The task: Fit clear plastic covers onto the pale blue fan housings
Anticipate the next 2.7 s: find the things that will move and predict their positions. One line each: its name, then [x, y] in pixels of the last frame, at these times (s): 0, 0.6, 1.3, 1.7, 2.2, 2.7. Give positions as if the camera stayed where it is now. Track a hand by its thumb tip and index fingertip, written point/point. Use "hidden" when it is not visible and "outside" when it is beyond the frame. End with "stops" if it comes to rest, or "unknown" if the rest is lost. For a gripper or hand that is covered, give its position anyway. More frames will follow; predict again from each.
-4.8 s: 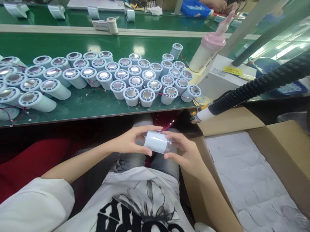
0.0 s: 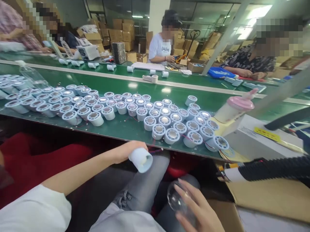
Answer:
pale blue fan housing: [141, 159] [171, 174] [175, 182] [177, 187] [177, 189] [178, 191]
clear plastic cover: [181, 201] [181, 189] [183, 191] [185, 192] [185, 194] [186, 197]
left hand: [145, 144]/[143, 152] [173, 192]/[178, 170] [174, 195]/[183, 172] [170, 203]/[186, 176] [169, 204]/[187, 178] [168, 205]/[189, 181]
right hand: [177, 203]/[170, 185] [183, 184]/[181, 194] [181, 201]/[183, 184] [187, 202]/[188, 185] [193, 190]/[187, 185] [192, 179]/[180, 191]

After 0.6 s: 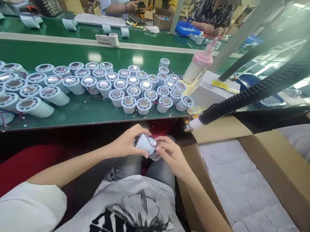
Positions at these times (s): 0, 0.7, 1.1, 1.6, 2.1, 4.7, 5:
pale blue fan housing: [146, 144] [149, 149] [151, 153] [151, 154] [152, 155] hidden hidden
left hand: [149, 157]/[151, 138] [149, 160]/[156, 138] [146, 168]/[158, 141] [146, 169]/[159, 142] [145, 170]/[159, 144] unknown
right hand: [156, 148]/[156, 156] [156, 162]/[156, 148] [160, 161]/[160, 147] [164, 150]/[160, 148] [163, 142]/[156, 154] unknown

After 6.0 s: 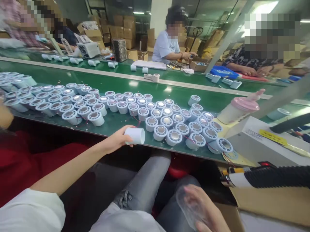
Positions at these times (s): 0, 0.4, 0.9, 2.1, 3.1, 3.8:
pale blue fan housing: [135, 136] [168, 180] [173, 176] [180, 190] [183, 194] [182, 188]
clear plastic cover: [190, 205] [186, 178] [187, 184] [190, 197] [192, 200] [190, 194]
left hand: [135, 138]/[137, 131] [178, 181]/[177, 181] [177, 195]/[182, 172] [172, 208]/[190, 179] [173, 208]/[196, 184] [179, 201]/[190, 176]
right hand: [188, 215]/[182, 188] [184, 186]/[177, 174] [183, 185]/[185, 191] [190, 208]/[192, 188] [198, 183]/[189, 192] [193, 200]/[196, 185]

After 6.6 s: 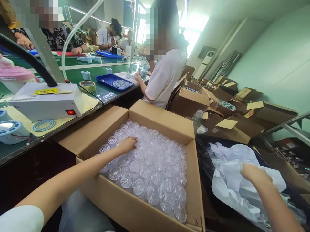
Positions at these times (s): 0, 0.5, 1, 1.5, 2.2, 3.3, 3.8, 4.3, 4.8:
thin translucent plastic film: [148, 157] [146, 151] [147, 146] [149, 149] [143, 145] [151, 148] [148, 154] [151, 151] [149, 151]
left hand: [138, 146]/[139, 142] [138, 138]/[137, 136] [136, 125]/[136, 125] [148, 147]/[149, 139] [133, 124]/[132, 128] [134, 130]/[134, 131] [140, 151]/[138, 149] [139, 157]/[138, 153] [134, 147]/[133, 143]

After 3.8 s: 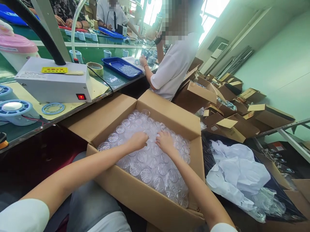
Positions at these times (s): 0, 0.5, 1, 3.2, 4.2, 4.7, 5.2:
thin translucent plastic film: [152, 145] [155, 142] [153, 142] [141, 135] [159, 146] [148, 145] [143, 134]
left hand: [148, 142]/[146, 140] [146, 147]/[145, 144] [142, 138]/[141, 134] [142, 120]/[141, 118] [148, 139]/[146, 140] [144, 131]/[144, 132] [142, 114]/[141, 118]
right hand: [155, 142]/[155, 141] [165, 136]/[166, 137] [163, 145]/[164, 142] [148, 132]/[150, 134] unknown

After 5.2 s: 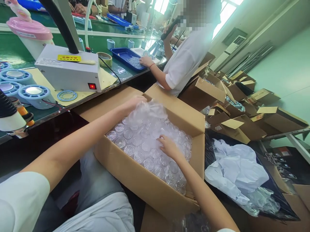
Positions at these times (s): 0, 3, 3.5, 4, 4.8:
thin translucent plastic film: [148, 126] [177, 142] [154, 140] [155, 146] [164, 146]
left hand: [148, 106]/[147, 110] [154, 138]/[152, 136] unknown
right hand: [161, 146]/[157, 141] [176, 136]/[175, 135] [156, 157]/[148, 149] [155, 152]/[157, 152] [182, 137]/[183, 139]

